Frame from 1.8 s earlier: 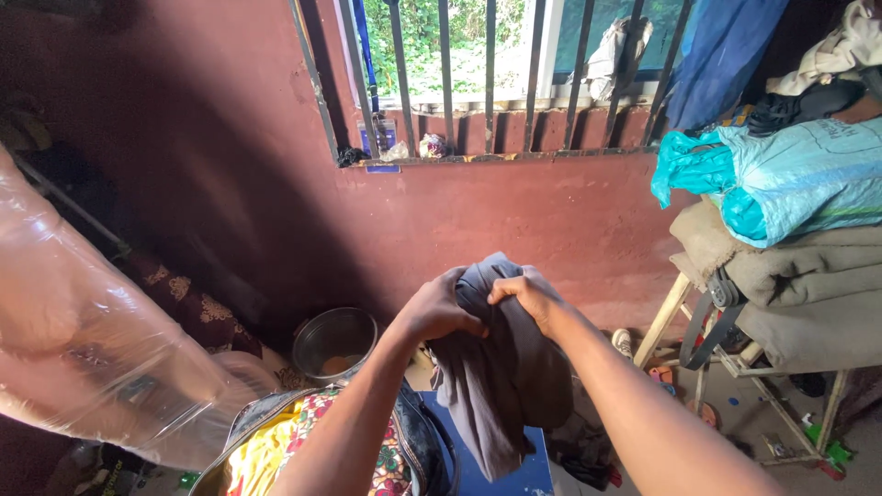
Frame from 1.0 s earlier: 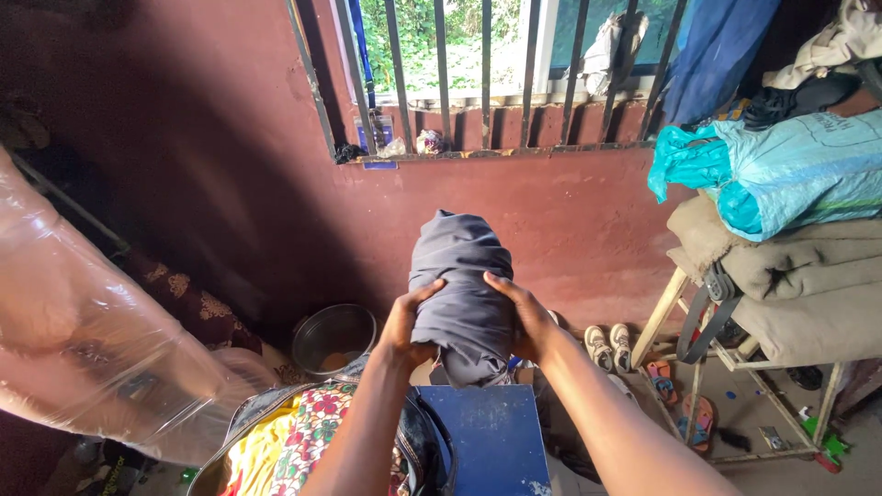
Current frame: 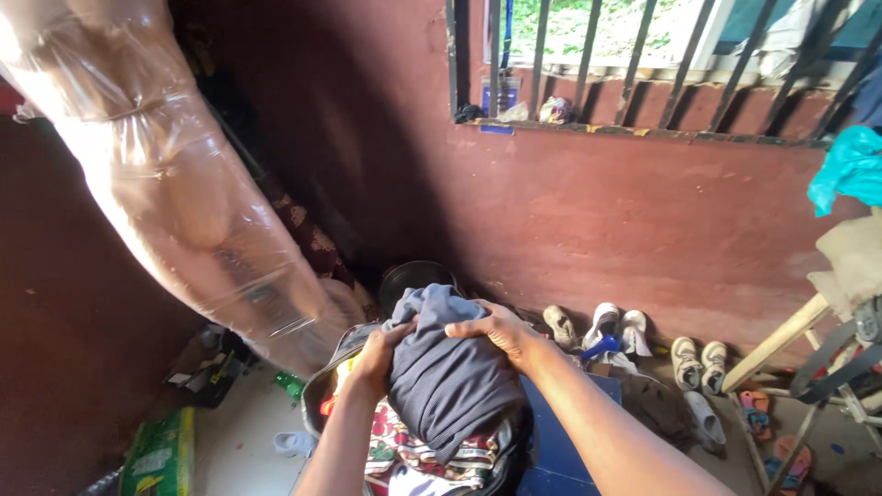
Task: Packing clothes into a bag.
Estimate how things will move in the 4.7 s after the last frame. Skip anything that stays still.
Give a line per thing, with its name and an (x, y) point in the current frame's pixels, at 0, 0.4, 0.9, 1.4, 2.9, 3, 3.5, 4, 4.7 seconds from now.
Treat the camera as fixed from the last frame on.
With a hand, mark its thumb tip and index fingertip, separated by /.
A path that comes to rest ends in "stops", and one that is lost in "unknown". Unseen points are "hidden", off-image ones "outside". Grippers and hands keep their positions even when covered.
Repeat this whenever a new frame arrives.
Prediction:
grey garment: (448, 365) (429, 394) (425, 372) (402, 393) (427, 402) (423, 401) (413, 404) (417, 401) (404, 407)
dark duffel bag: (420, 427) (420, 427) (420, 427) (383, 397) (399, 443) (399, 443) (399, 443) (399, 443) (415, 451)
left hand: (419, 325)/(430, 324) (429, 352)/(426, 336) (459, 369)/(429, 338) (462, 385)/(439, 354) (424, 402)/(404, 373) (423, 400)/(403, 371) (434, 425)/(407, 383) (444, 424)/(415, 377) (319, 484)/(297, 492)
right hand: (452, 332)/(444, 311) (458, 348)/(460, 359) (494, 370)/(504, 351) (460, 375)/(466, 367) (441, 446)/(466, 402) (435, 450)/(465, 405) outside/(485, 410) outside/(486, 426) outside/(372, 407)

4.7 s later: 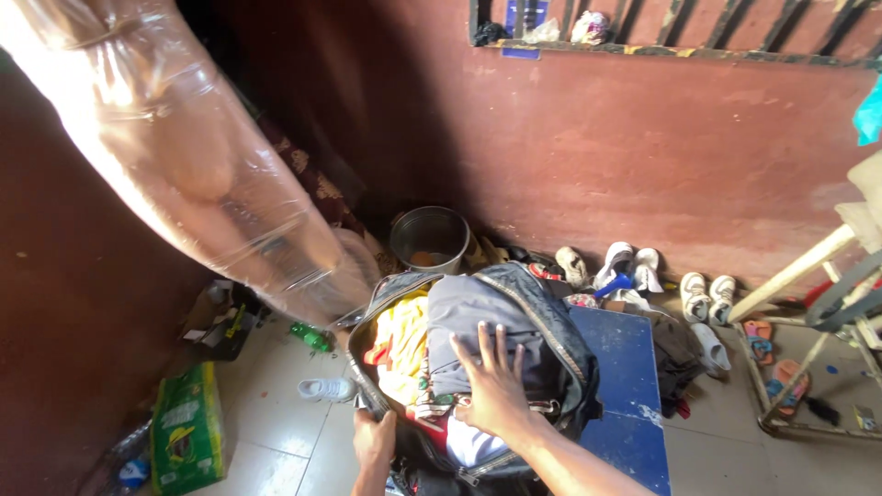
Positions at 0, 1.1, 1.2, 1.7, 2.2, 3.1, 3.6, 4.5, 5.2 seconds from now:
grey garment: (485, 335) (516, 330) (517, 329) (533, 322) (532, 308) (531, 309) (536, 310) (533, 292) (517, 304)
dark duffel bag: (471, 379) (500, 374) (503, 376) (517, 369) (514, 362) (513, 367) (524, 364) (500, 351) (479, 358)
left hand: (388, 411)/(366, 419) (460, 373)/(454, 376) (469, 369)/(448, 375) (465, 392)/(443, 373) (457, 379)/(447, 370) (457, 425)/(450, 413) (476, 386)/(456, 374) (551, 321)/(533, 277) (537, 357)/(529, 312)
right hand: (460, 417)/(454, 336) (488, 397)/(475, 340) (501, 410)/(479, 344) (527, 393)/(476, 352) (507, 372)/(476, 327) (512, 385)/(485, 335) (501, 413)/(467, 371) (591, 298)/(583, 288) (581, 353)/(585, 326)

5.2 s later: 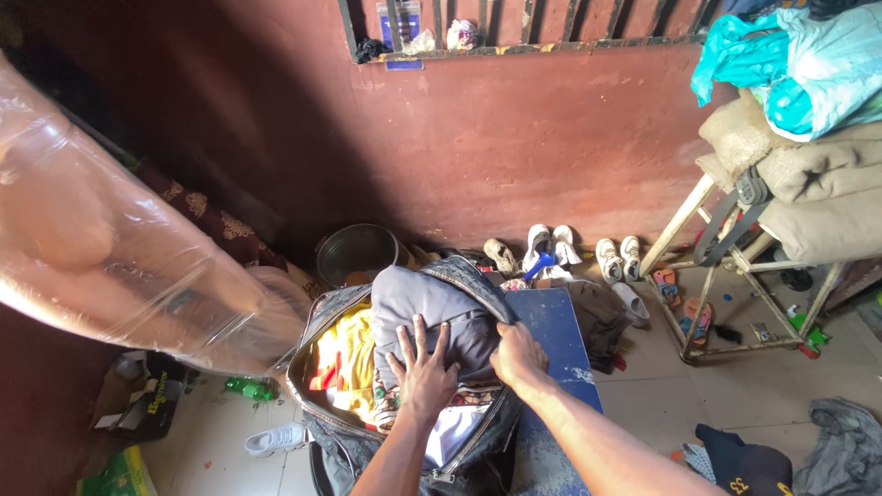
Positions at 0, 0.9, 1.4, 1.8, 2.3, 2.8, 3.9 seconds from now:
grey garment: (430, 320) (414, 331) (422, 337) (448, 350) stops
dark duffel bag: (407, 383) (387, 383) (391, 382) (395, 378) (397, 375) (393, 384) (396, 373)
left hand: (459, 368)/(444, 324) (399, 332)/(349, 319) (434, 347)/(388, 338) (468, 378)/(427, 354) (475, 372)/(464, 331) (480, 363)/(452, 322) (426, 329)/(426, 326)
right hand: (501, 352)/(500, 324) (476, 331)/(468, 324) (472, 342)/(479, 304) (483, 341)/(485, 308) (487, 337)/(485, 309) (482, 334)/(482, 302) (459, 334)/(456, 321)

